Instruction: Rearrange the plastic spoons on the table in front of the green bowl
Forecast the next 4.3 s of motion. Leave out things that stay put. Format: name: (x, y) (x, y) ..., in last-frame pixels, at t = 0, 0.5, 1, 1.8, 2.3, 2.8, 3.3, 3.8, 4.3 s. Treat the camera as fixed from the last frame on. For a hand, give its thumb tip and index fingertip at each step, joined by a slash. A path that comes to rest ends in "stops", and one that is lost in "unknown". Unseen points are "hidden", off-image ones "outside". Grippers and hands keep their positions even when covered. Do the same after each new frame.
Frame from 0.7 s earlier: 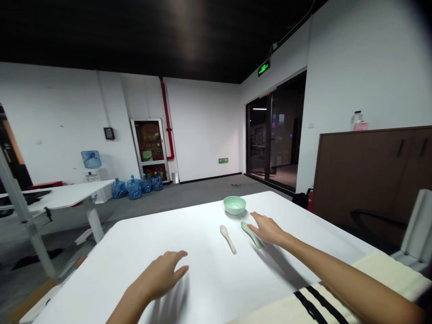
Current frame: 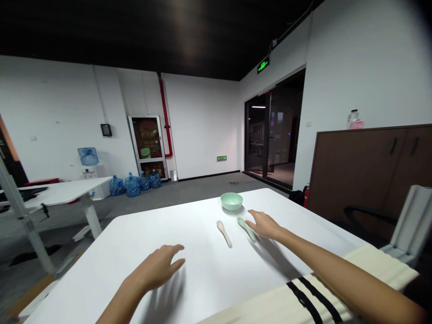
beige plastic spoon: (224, 233) (224, 233) (224, 233) (224, 233) (224, 233) (221, 225) (232, 196) (232, 203) hidden
right hand: (247, 221)/(248, 211) (247, 221)/(248, 213) (247, 222)/(248, 214) (238, 218)/(240, 215) (222, 239)/(231, 237) (225, 230)/(231, 233) (235, 198)/(238, 201) (234, 200)/(237, 203) (232, 202)/(237, 205)

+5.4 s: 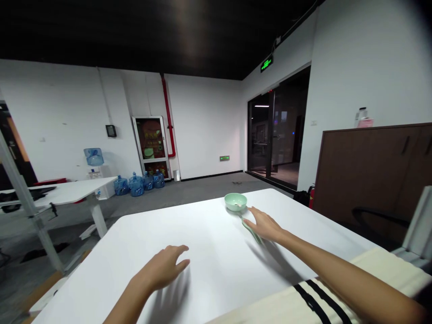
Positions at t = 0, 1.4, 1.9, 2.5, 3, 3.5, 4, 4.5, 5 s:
beige plastic spoon: (237, 206) (237, 206) (237, 206) (237, 206) (237, 206) (234, 204) (231, 201) (237, 202) (250, 213)
right hand: (246, 220)/(247, 208) (247, 222)/(248, 213) (246, 223)/(248, 217) (245, 218)/(246, 213) (238, 199)/(242, 198) (235, 203)/(238, 200) (233, 203)/(234, 200) (244, 207)/(250, 215) (257, 223)/(260, 225)

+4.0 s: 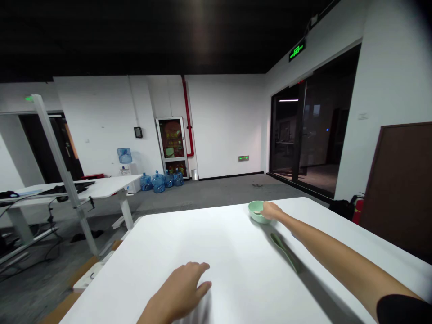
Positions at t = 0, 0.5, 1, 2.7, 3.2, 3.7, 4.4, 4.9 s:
beige plastic spoon: (259, 212) (276, 223) (295, 240) outside stops
green plastic spoon: (283, 251) (283, 251) (283, 251) hidden (269, 251) (266, 253) stops
right hand: (260, 213)/(261, 210) (277, 223)/(287, 234) (295, 244)/(299, 247) unknown

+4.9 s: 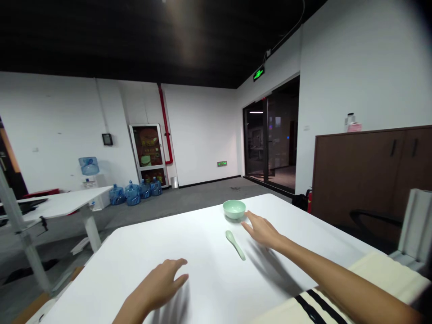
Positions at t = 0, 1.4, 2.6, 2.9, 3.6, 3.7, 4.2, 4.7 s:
right hand: (244, 223)/(243, 213) (251, 217)/(250, 212) (249, 228)/(248, 218) (249, 229)/(248, 219) (249, 231)/(248, 222) (249, 232)/(248, 223) (250, 237)/(249, 230) (250, 237)/(249, 230)

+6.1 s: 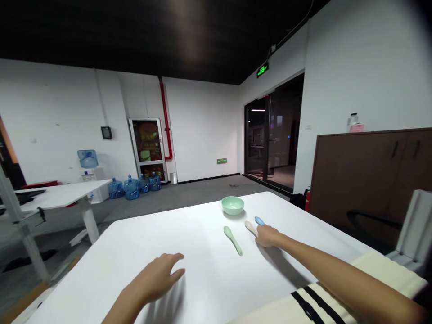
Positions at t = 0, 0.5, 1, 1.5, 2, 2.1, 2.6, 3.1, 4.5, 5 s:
beige plastic spoon: (252, 229) (241, 209) (230, 197) (229, 201) (229, 205) (229, 206) (233, 209) stops
right hand: (259, 241)/(259, 237) (248, 216)/(254, 220) (237, 203)/(240, 206) (232, 203)/(236, 204) unknown

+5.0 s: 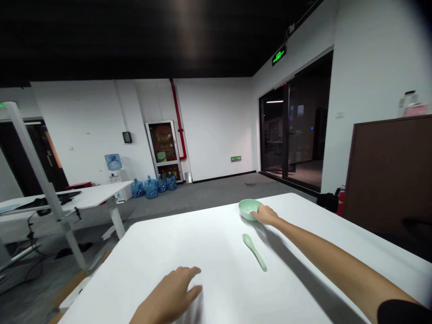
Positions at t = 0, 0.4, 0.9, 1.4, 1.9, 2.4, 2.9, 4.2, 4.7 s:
beige plastic spoon: (252, 213) (251, 213) (270, 211) (294, 222) (297, 230) (297, 231) (298, 232) (293, 228) (293, 228)
right hand: (252, 212)/(258, 215) (252, 211)/(256, 213) (275, 211)/(281, 217) (305, 236)/(307, 233) (310, 242)/(310, 238) (308, 242)/(310, 240) (313, 246)/(312, 244) (301, 243)/(298, 238) (304, 247)/(293, 233)

